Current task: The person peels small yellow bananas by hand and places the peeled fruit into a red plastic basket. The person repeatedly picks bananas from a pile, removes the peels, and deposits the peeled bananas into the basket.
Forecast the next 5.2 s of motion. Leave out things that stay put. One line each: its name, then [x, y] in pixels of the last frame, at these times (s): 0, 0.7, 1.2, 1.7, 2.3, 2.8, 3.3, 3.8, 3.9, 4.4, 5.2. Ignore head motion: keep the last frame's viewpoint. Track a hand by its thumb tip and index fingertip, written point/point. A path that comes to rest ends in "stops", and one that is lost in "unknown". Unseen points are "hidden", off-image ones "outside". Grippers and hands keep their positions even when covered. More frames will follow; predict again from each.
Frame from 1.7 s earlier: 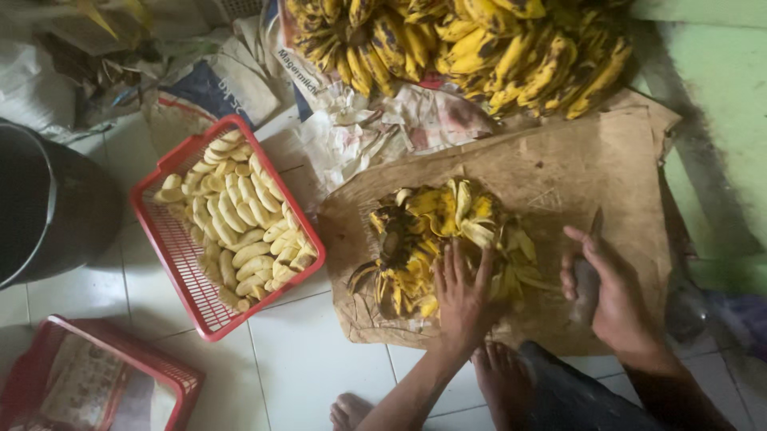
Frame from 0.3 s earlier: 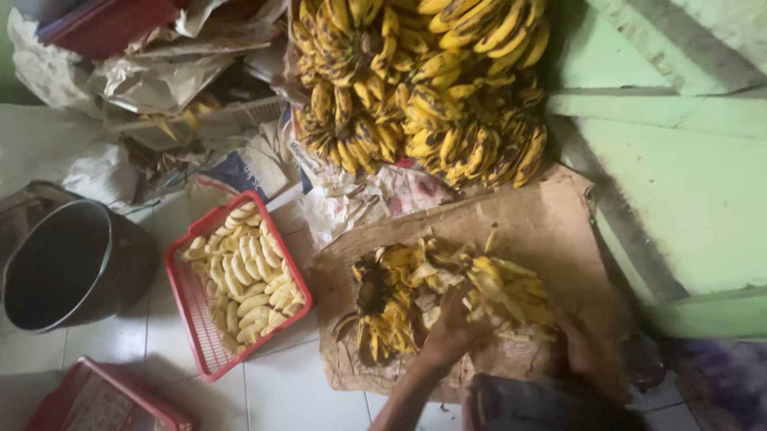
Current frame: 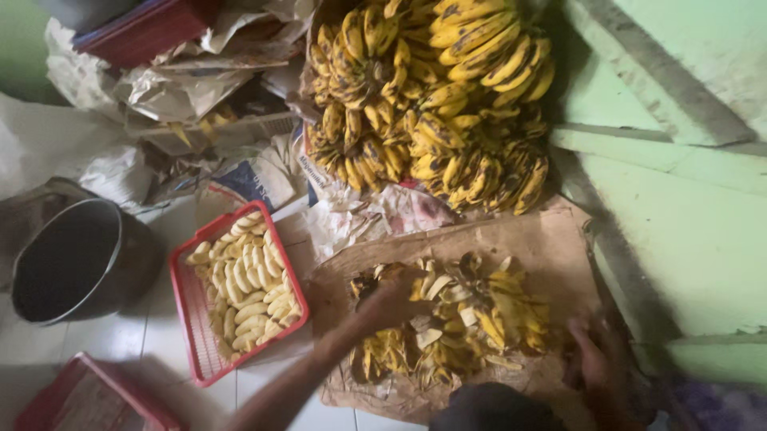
small knife with dark handle: [573, 357] [545, 258] hidden hidden [614, 339] [442, 332] [410, 322] [408, 323] [410, 323] [436, 321] [409, 316]
bunch of small yellow bananas: [491, 46] [490, 7] [522, 5] [482, 169] [434, 268] [421, 261] stops
small yellow banana: hidden hidden hidden hidden hidden [389, 286] [388, 291] [390, 304] [392, 304] [370, 279] [371, 294]
left hand: [433, 306]/[428, 274] [515, 34]/outside [520, 62]/outside [454, 186]/[450, 155] [391, 297]/[394, 266] [380, 307]/[377, 283] [389, 304]/[389, 281] [393, 317]/[392, 296] [397, 315]/[392, 298] [365, 286]/[370, 277] [375, 304]/[379, 272]
right hand: [553, 334]/[545, 325] [525, 229]/[516, 224] [550, 254]/[543, 251] [562, 269]/[557, 266] [594, 331]/[591, 328] [438, 315]/[439, 305] [401, 326]/[412, 310] [407, 336]/[420, 326] [409, 327]/[417, 322] [442, 297]/[428, 315] [406, 300]/[398, 308]

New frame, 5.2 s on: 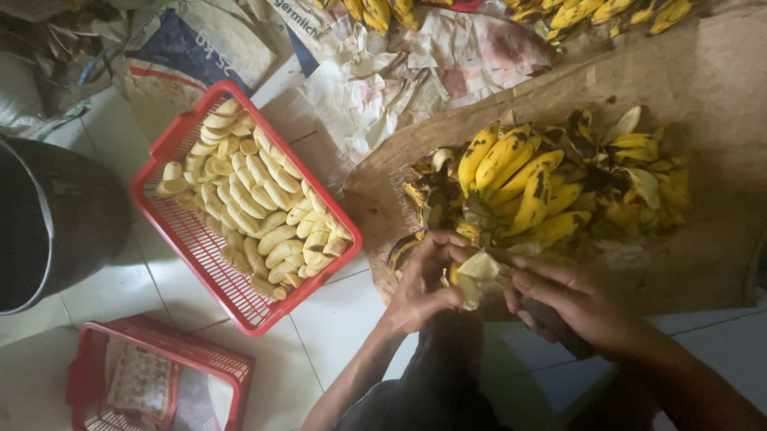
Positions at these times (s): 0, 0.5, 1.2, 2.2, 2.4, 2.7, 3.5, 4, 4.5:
small knife with dark handle: [533, 305] [518, 270] [464, 305] [432, 285] [425, 267] [449, 276] [447, 290] [443, 282] [406, 297]
small yellow banana: [465, 278] [456, 285] [376, 257] [402, 263] [395, 253] [382, 254] [390, 250] [394, 262] [284, 277]
left hand: [478, 298]/[465, 237] [450, 306]/[448, 266] [370, 259]/[379, 223] [400, 267]/[410, 247] [386, 247]/[398, 234] [366, 245]/[379, 233] [379, 242]/[395, 238] [381, 253]/[399, 249] [275, 277]/[283, 262]
right hand: [525, 281]/[505, 288] [515, 269]/[508, 268] [457, 276]/[438, 246] [420, 273]/[407, 246] [420, 289]/[410, 251] [423, 296]/[429, 295] [434, 286]/[423, 249] [438, 285]/[429, 271] [419, 314]/[403, 279]

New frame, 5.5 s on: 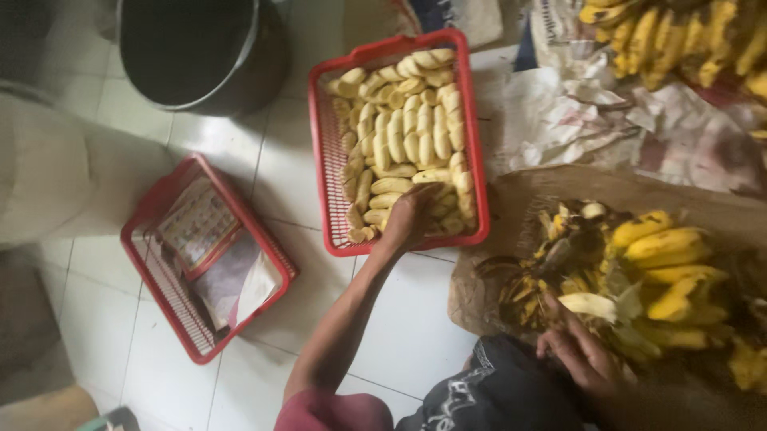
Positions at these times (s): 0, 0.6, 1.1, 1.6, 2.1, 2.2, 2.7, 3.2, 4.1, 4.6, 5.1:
small knife with dark handle: [549, 314] outside [717, 364] [720, 385] [710, 367] [716, 371] [726, 351] [687, 352] [599, 306] [579, 307] [550, 294]
small yellow banana: hidden hidden [755, 339] [713, 335] [685, 332] [687, 332] [633, 324] [623, 318] [585, 259] [564, 252] [545, 255]
left hand: [434, 213]/[441, 182] [677, 277]/[672, 249] [739, 362]/outside [702, 351]/[724, 323] [670, 345]/[697, 322] [673, 345]/[699, 318] [617, 333]/[651, 312] [598, 318]/[628, 292] [580, 262]/[594, 251] [562, 241]/[575, 250] [547, 254]/[550, 256]
right hand: [556, 338]/[549, 301] outside [727, 383]/[724, 359] [748, 387]/[699, 377] [725, 389]/[700, 355] [727, 378]/[692, 359] [738, 331]/[709, 318] [692, 328]/[639, 335] [589, 300]/[604, 259] [570, 313]/[579, 279] [536, 309]/[542, 274]

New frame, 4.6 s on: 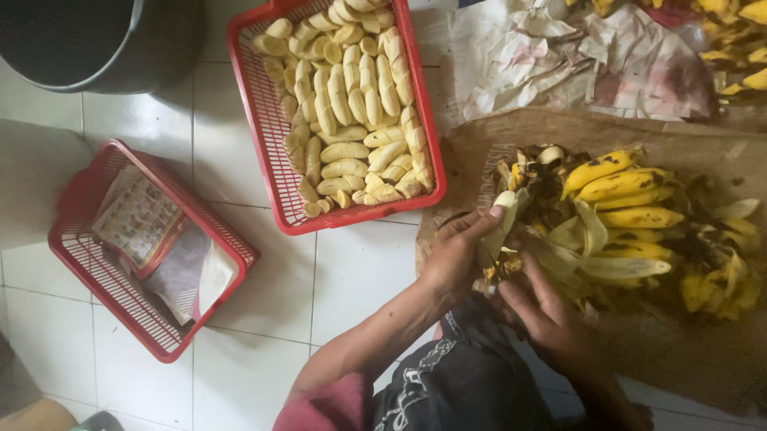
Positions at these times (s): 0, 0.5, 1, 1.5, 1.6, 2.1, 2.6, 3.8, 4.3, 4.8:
small knife with dark handle: [518, 275] [491, 264] [499, 285] [508, 289] [507, 285] [684, 292] [648, 242] [651, 256] [651, 243] [672, 256]
small yellow banana: [497, 223] [478, 229] [322, 186] [373, 146] [373, 143] hidden hidden hidden hidden hidden
small yellow banana: hidden hidden hidden hidden hidden hidden [666, 173] [634, 212] [598, 200] [586, 198]
left hand: [494, 212]/[509, 218] [480, 229]/[485, 228] [328, 186]/[317, 173] [380, 155]/[379, 136] [384, 168]/[381, 136] [578, 173]/[598, 148] [644, 226]/[677, 193] [617, 240]/[644, 192] [576, 209]/[580, 184] [588, 199]/[602, 188]
right hand: [509, 284]/[517, 245] [479, 280]/[481, 243] [493, 296]/[497, 249] [510, 295]/[513, 251] [510, 292]/[512, 250] [736, 273]/[696, 238] [658, 244]/[661, 218] [665, 229]/[627, 225] [664, 214]/[623, 230] [720, 229]/[680, 187]

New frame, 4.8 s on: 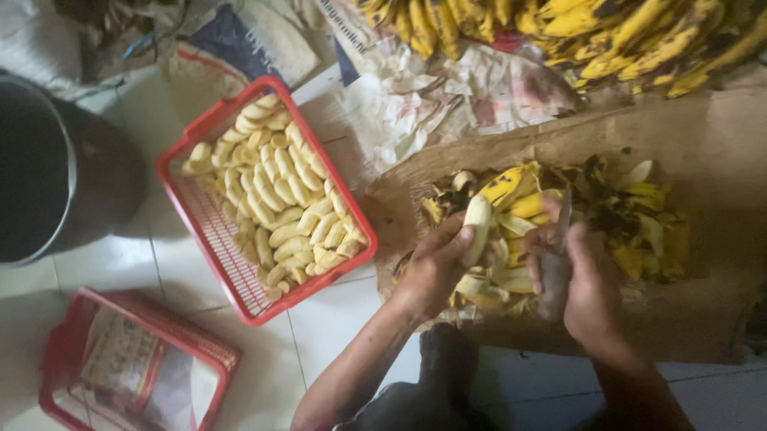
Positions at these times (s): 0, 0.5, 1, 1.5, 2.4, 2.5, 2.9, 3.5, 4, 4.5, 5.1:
small knife with dark handle: [557, 257] [501, 261] [491, 271] [483, 276] [483, 299] [482, 302] [477, 305] [565, 269] [534, 228] [550, 259] [533, 228]
small yellow banana: [476, 227] [480, 231] [463, 234] [465, 241] [285, 225] [297, 213] [300, 220] hidden hidden hidden hidden
small yellow banana: hidden hidden hidden hidden hidden hidden hidden hidden [516, 188] [507, 208] [508, 215]
left hand: [473, 230]/[489, 214] [475, 237]/[485, 217] [458, 221]/[472, 221] [465, 231]/[475, 226] [298, 225]/[286, 210] [306, 215]/[296, 197] [289, 222]/[295, 202] [422, 189]/[433, 169] [521, 219]/[528, 183] [500, 224]/[506, 192] [508, 233]/[513, 204]
right hand: [574, 228]/[548, 197] [496, 266]/[505, 218] [483, 279]/[497, 235] [480, 274]/[473, 252] [482, 301]/[477, 259] [481, 303]/[475, 259] [472, 302]/[468, 266] [591, 237]/[559, 218] [537, 243]/[549, 210] [573, 229]/[547, 232] [541, 235]/[523, 202]

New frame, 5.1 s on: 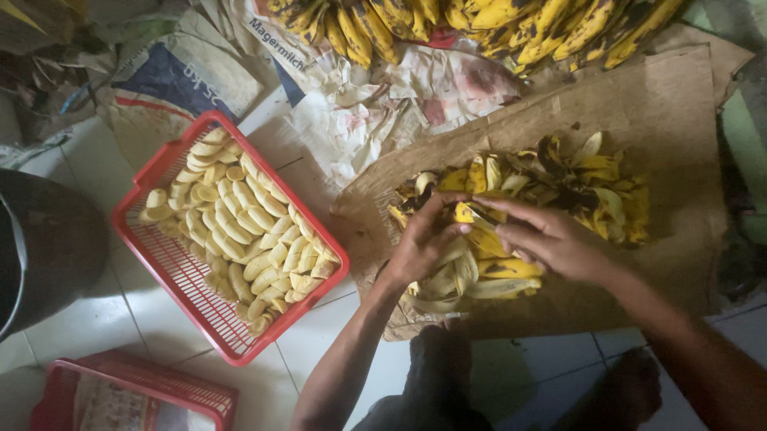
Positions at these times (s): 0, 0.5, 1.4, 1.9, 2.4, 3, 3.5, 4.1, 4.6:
small knife with dark handle: [494, 223] [524, 217] [450, 260] [447, 266] [439, 274] [401, 308] [451, 306] [480, 298] [555, 261]
small yellow banana: [467, 214] [438, 217] [416, 219] [427, 232] [413, 229] [362, 264] [248, 310] [270, 289] hidden
left hand: [471, 232]/[470, 202] [440, 228]/[432, 212] [413, 234]/[423, 207] [424, 239]/[433, 221] [403, 225]/[417, 218] [354, 268]/[358, 252] [248, 314]/[238, 305] [281, 292]/[280, 280] [504, 212]/[505, 202]
right hand: [501, 228]/[481, 198] [509, 183]/[504, 195] [453, 258]/[449, 210] [441, 254]/[436, 215] [437, 281]/[435, 234] [409, 315]/[391, 276] [450, 310]/[440, 268] [473, 278]/[460, 236] [576, 228]/[550, 225]

